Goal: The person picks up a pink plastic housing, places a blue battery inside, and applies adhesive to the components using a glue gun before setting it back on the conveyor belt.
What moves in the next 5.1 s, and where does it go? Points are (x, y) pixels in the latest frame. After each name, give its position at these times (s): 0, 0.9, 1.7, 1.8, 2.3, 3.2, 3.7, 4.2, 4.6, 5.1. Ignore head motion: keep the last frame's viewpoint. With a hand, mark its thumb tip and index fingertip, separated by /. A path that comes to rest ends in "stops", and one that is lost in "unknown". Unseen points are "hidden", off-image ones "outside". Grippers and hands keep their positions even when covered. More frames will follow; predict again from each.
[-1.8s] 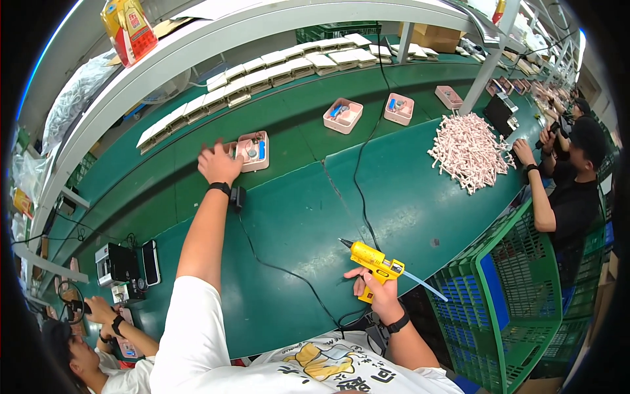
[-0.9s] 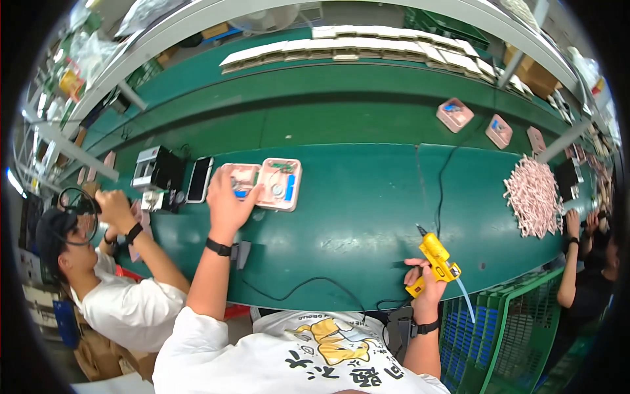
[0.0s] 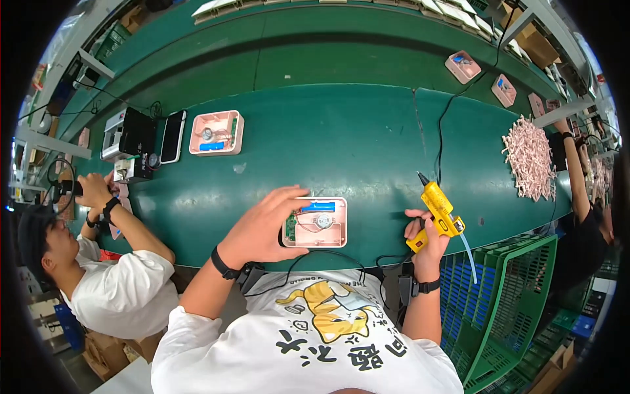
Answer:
yellow glue gun: (438, 210) (355, 219) (376, 220) (378, 223) (379, 225) (379, 223) (382, 232) (376, 232) (349, 231) (345, 228)
pink plastic housing: (315, 222) (302, 222) (297, 222) (299, 222) (302, 224) (306, 225) (309, 226) (307, 224) (304, 225) (300, 227)
blue cylindrical battery: (318, 207) (309, 182) (312, 191) (317, 199) (318, 208) (322, 210) stops
left hand: (303, 240)/(307, 202) (297, 198)/(293, 199) (297, 204)/(291, 205) (301, 209)/(294, 209) (305, 211)/(303, 205) (305, 209)/(307, 200) (306, 215)/(312, 206) (303, 218)/(313, 206) (297, 226)/(315, 204) (292, 224)/(308, 202)
right hand: (427, 218)/(425, 214) (346, 234)/(345, 219) (359, 238)/(360, 226) (364, 239)/(365, 229) (364, 238)/(368, 228) (363, 236)/(367, 228) (367, 244)/(368, 240) (358, 250)/(364, 241) (337, 248)/(342, 237) (336, 244)/(338, 231)

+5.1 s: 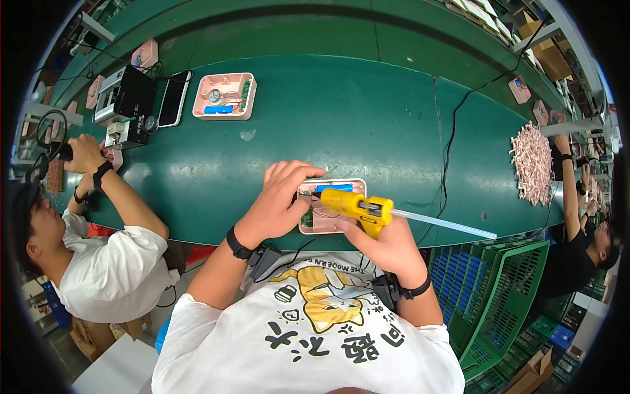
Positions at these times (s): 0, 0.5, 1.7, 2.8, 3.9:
yellow glue gun: (358, 208) (439, 197) (437, 197) (362, 207) (390, 208)
pink plastic housing: (332, 206) (338, 136) (442, 54) stops
pink plastic housing: (224, 96) (224, 96) (317, 171) (331, 207) (331, 208)
blue cylindrical battery: (335, 188) (326, 122) (434, 48) stops
blue cylindrical battery: (219, 109) (219, 109) (323, 158) (320, 157) (334, 190)
left hand: (301, 199)/(321, 177) (296, 133)/(302, 118) (305, 194)/(288, 178) (307, 174)/(301, 173) (317, 191)/(317, 182)
right hand: (348, 224)/(350, 209) (428, 205)/(422, 201) (430, 208)/(424, 202) (354, 222)/(351, 211) (375, 223)/(377, 213)

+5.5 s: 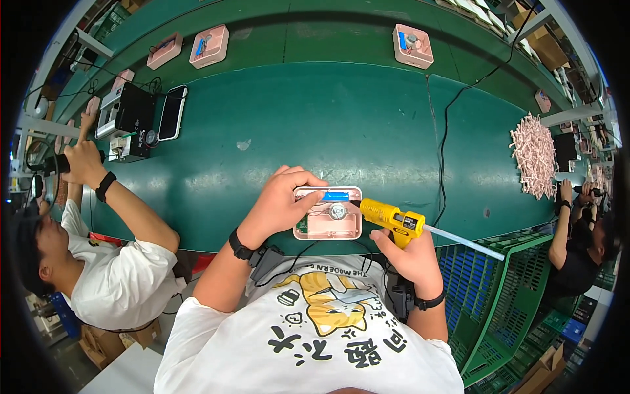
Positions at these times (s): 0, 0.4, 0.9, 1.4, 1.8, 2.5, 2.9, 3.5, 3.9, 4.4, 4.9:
yellow glue gun: (393, 219) (390, 220) (372, 216) (368, 214) (378, 208) (418, 199) (417, 203) (425, 202) (413, 211) (343, 203) (364, 206)
pink plastic housing: (328, 214) (328, 211) (320, 210) (308, 215) (312, 215) (380, 17) stops
pink plastic housing: (209, 46) (209, 46) (209, 46) (209, 46) (209, 46) (252, 30) (295, 52) (339, 187) (331, 199) (311, 207) (300, 200)
blue cylindrical battery: (334, 196) (334, 196) (330, 197) (330, 197) (323, 198) (365, 12) stops
blue cylindrical battery: (200, 47) (200, 47) (200, 47) (200, 47) (200, 47) (240, 32) (284, 46) (335, 178) (327, 182) (307, 163) (302, 164)
left hand: (318, 197)/(322, 189) (318, 198)/(323, 189) (309, 201)/(324, 187) (304, 206)/(325, 187) (292, 205)/(311, 192) (278, 60)/(266, 40) (284, 84)/(271, 76) (309, 185)/(300, 178) (306, 196)/(298, 194) (298, 182)/(292, 182) (296, 185)/(288, 185)
right hand: (377, 233)/(383, 229) (375, 233)/(380, 226) (357, 236)/(354, 219) (353, 229)/(354, 220) (363, 227)/(363, 220) (402, 210)/(402, 195) (402, 211)/(402, 206) (411, 212)/(408, 208) (399, 227)/(394, 214) (334, 222)/(337, 211) (348, 226)/(349, 215)

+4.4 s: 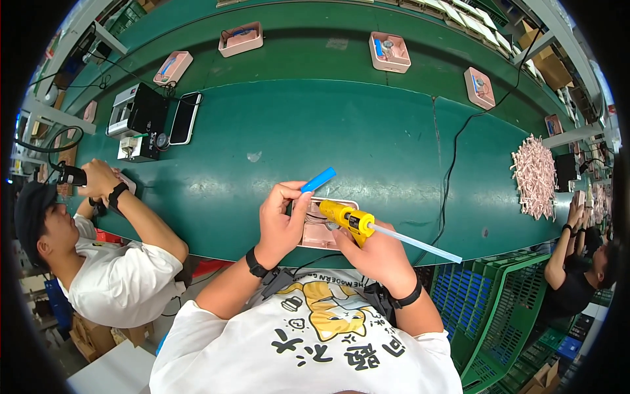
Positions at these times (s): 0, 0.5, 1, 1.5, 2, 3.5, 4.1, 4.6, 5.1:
yellow glue gun: (348, 219) (368, 222) (385, 227) (390, 226) (385, 229) (362, 222) (429, 214) (420, 216) (422, 213)
pink plastic housing: (326, 224) (319, 218) (318, 216) (321, 218) (321, 222) (313, 222) (345, 168) (406, 45) (406, 45)
pink plastic housing: (240, 38) (240, 38) (240, 38) (240, 38) (240, 38) (240, 38) (240, 38) (333, 30) (357, 189)
blue cylindrical battery: (318, 180) (313, 180) (327, 205) (330, 206) (331, 207) (321, 208) (338, 155) (391, 40) (391, 40)
blue cylindrical battery: (241, 33) (241, 33) (241, 33) (241, 33) (241, 33) (241, 33) (241, 33) (331, 25) (358, 173)
left hand: (305, 195)/(300, 195) (303, 198)/(296, 198) (318, 211)/(315, 203) (314, 208)/(311, 203) (315, 208)/(321, 197) (302, 215)/(321, 197) (312, 159)/(324, 149) (317, 57)/(312, 39) (306, 194)/(295, 189)
right hand: (339, 236)/(342, 226) (352, 241)/(352, 230) (367, 240)/(371, 229) (373, 242)/(373, 228) (372, 241)/(378, 236) (346, 239)/(353, 233) (413, 221)/(409, 209) (408, 222)/(405, 206) (409, 218)/(405, 205)

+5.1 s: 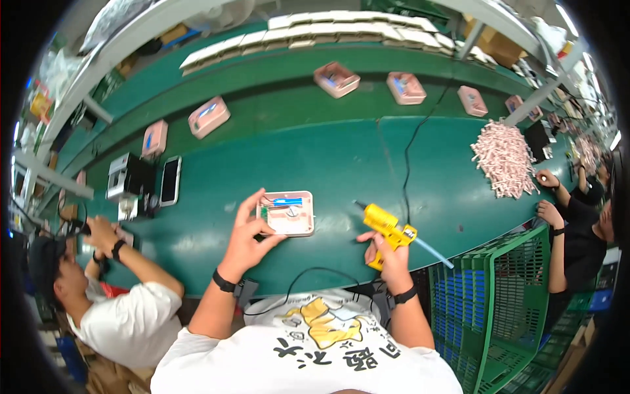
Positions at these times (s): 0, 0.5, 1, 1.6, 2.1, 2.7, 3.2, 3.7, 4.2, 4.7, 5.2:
yellow glue gun: (388, 228) (371, 222) (333, 232) (307, 241) (333, 234) (344, 233) (338, 232) (338, 237) (331, 237) (307, 246) (306, 242)
pink plastic housing: (286, 214) (254, 259) (234, 246) (223, 244) (216, 233) (224, 231) (231, 235) stops
blue cylindrical battery: (287, 202) (262, 243) (236, 221) (233, 222) (235, 225) (244, 226) (255, 229) (255, 228) (255, 229) (249, 232) (249, 232)
left hand: (279, 232)/(268, 230) (266, 228)/(259, 228) (263, 231)/(258, 234) (263, 232)/(259, 234) (270, 240)/(265, 234) (274, 243)/(267, 237) (272, 239)/(272, 233) (271, 239)/(272, 232) (268, 242)/(271, 233) (261, 252)/(272, 230) (260, 254)/(270, 232)
right hand: (377, 235)/(371, 225) (365, 234)/(361, 231) (326, 248)/(323, 238) (301, 257)/(304, 246) (321, 248)/(326, 239) (333, 250)/(335, 238) (327, 247)/(331, 239) (326, 254)/(334, 249) (318, 258)/(327, 253) (298, 264)/(303, 257) (297, 263)/(302, 255)

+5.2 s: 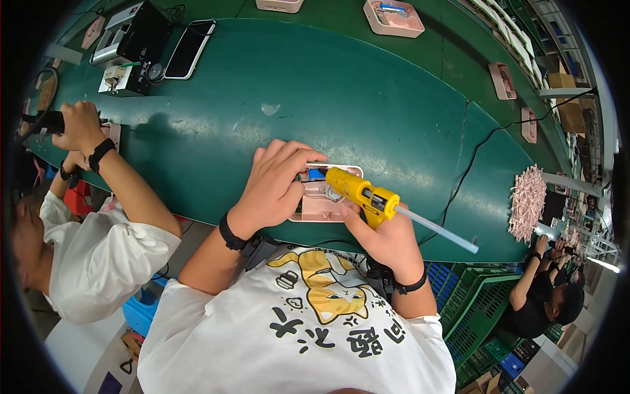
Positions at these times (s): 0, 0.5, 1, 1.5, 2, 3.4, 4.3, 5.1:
yellow glue gun: (362, 194) (443, 210) (439, 211) (439, 205) (439, 206) (426, 224) (399, 217) (409, 218)
pink plastic housing: (326, 193) (384, 169) (523, 106) stops
pink plastic housing: (394, 18) (394, 18) (435, 28) (365, 4) (387, 43) (407, 262) (396, 235) (407, 247)
pink plastic housing: (280, 5) (280, 5) (280, 5) outside (356, 0) (278, 73) stops
blue cylindrical battery: (319, 174) (387, 151) (532, 102) (532, 102) (532, 102) (532, 102) (532, 102) hidden
blue cylindrical battery: (393, 8) (393, 8) (404, 13) (372, 17) (334, 26) (344, 181) (341, 156) (348, 171)
left hand: (296, 183)/(321, 161) (322, 137)/(343, 126) (410, 53)/(412, 35) (364, 20)/outside (348, 59)/(349, 22) (334, 194)/(323, 188) (323, 169)/(320, 173) (331, 177)/(325, 179)
right hand: (343, 215)/(350, 206) (426, 218)/(421, 211) (427, 219)/(424, 213) (425, 211)/(423, 208) (426, 211)/(423, 207) (410, 234)/(406, 219) (390, 228)/(378, 216) (391, 228)/(388, 218)

